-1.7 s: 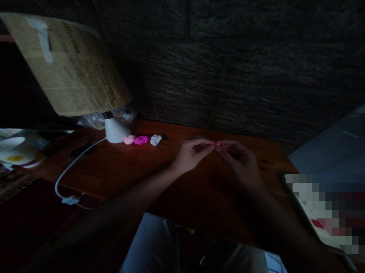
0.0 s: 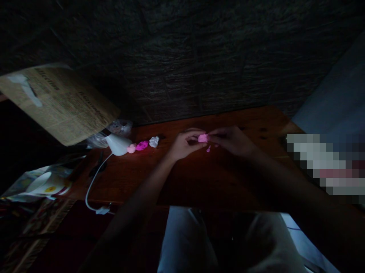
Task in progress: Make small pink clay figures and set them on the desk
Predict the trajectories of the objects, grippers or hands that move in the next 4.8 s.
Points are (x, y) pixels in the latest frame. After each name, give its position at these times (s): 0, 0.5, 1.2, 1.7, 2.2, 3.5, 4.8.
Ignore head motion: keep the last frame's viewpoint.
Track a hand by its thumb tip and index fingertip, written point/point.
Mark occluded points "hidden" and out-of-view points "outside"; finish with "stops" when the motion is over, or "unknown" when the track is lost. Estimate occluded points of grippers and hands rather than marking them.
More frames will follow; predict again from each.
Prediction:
pink clay lump: (202, 138) (204, 141) (190, 149) (185, 141) hidden hidden hidden
left hand: (205, 146)/(206, 136) (208, 147)/(209, 138) (191, 148)/(190, 147) (186, 143)/(187, 141) (202, 143)/(205, 135) (205, 142)/(205, 135) (204, 138)/(207, 136)
right hand: (207, 138)/(204, 142) (209, 141)/(205, 142) (207, 144)/(202, 145) (199, 139)/(197, 138) (199, 143)/(198, 140) (204, 136)/(205, 136) (204, 141)/(204, 140)

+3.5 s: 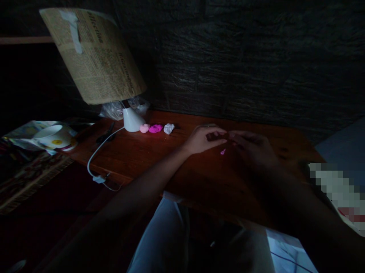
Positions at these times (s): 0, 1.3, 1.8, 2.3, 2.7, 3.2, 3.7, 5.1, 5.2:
left hand: (224, 141)/(227, 135) (226, 137)/(228, 136) (225, 137)/(227, 137) (223, 134)/(223, 136) (225, 135)/(224, 138) (225, 135)/(224, 140) (228, 134)/(226, 139) (227, 133)/(225, 140) (226, 131)/(225, 140)

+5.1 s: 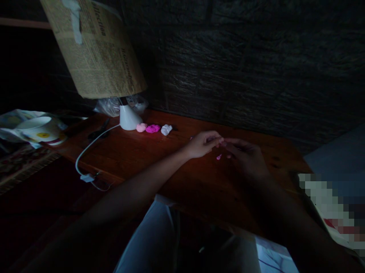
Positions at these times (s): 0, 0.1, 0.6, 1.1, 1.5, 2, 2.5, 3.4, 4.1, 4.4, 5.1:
small shaped pink clay piece: (218, 157) (218, 157) (218, 157) (218, 157) (218, 157) (218, 157) (218, 157) (222, 152) (222, 144) stops
thin pink clay strip: (223, 142) (223, 141) (224, 140) (224, 142) (227, 143) (227, 147) (230, 147) stops
left hand: (224, 139)/(222, 145) (224, 136)/(222, 145) (225, 139)/(224, 145) (225, 140)/(222, 144) (222, 142)/(220, 146) (219, 150)/(223, 152) (214, 154)/(226, 159) (223, 156)/(225, 156) (227, 150)/(223, 145) (227, 150)/(221, 145) (226, 149)/(227, 143)
right hand: (221, 143)/(221, 141) (222, 142)/(220, 141) (222, 142)/(221, 140) (223, 142)/(222, 141) (223, 142)/(222, 142) (225, 141)/(224, 145) (226, 143)/(227, 137) (230, 142)/(234, 135) stops

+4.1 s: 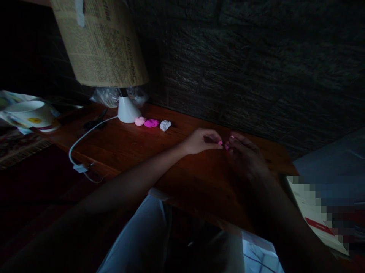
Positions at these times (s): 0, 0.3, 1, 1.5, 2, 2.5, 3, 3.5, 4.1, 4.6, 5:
left hand: (223, 149)/(220, 144) (224, 149)/(218, 144) (223, 148)/(224, 142) (224, 145)/(222, 140) (225, 144)/(222, 140) (225, 142)/(222, 138) (225, 145)/(223, 141) (226, 145)/(222, 141) (223, 145)/(224, 140) (223, 144)/(224, 138) (224, 145)/(225, 133)

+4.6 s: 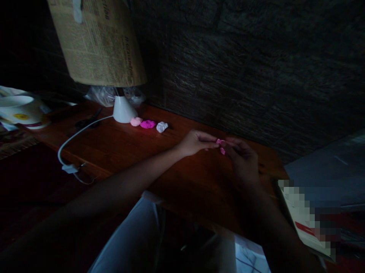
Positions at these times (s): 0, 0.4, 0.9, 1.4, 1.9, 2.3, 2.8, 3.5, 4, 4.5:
left hand: (219, 147)/(220, 142) (219, 148)/(221, 137) (220, 149)/(219, 143) (219, 146)/(217, 142) (219, 145)/(220, 140) (219, 145)/(220, 141) (220, 144)/(219, 141) (219, 142)/(219, 140) (220, 140)/(219, 139) (219, 138)/(219, 136)
right hand: (220, 144)/(224, 140) (220, 144)/(224, 140) (219, 144)/(222, 141) (219, 144)/(220, 141) (220, 144)/(222, 140) (222, 142)/(220, 142) (221, 142)/(218, 144) (219, 145)/(217, 143) (219, 146)/(215, 140) (219, 146)/(217, 137)

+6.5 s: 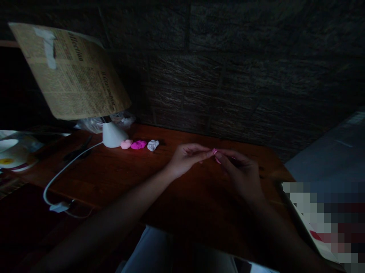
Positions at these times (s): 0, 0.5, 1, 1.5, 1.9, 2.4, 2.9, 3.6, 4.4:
right hand: (215, 155)/(213, 152) (214, 154)/(216, 156) (215, 156)/(213, 155) (214, 155)/(213, 156) (213, 156)/(212, 156) (216, 156)/(212, 156) (210, 158)/(210, 154) (215, 157)/(211, 154) (212, 159)/(205, 151)

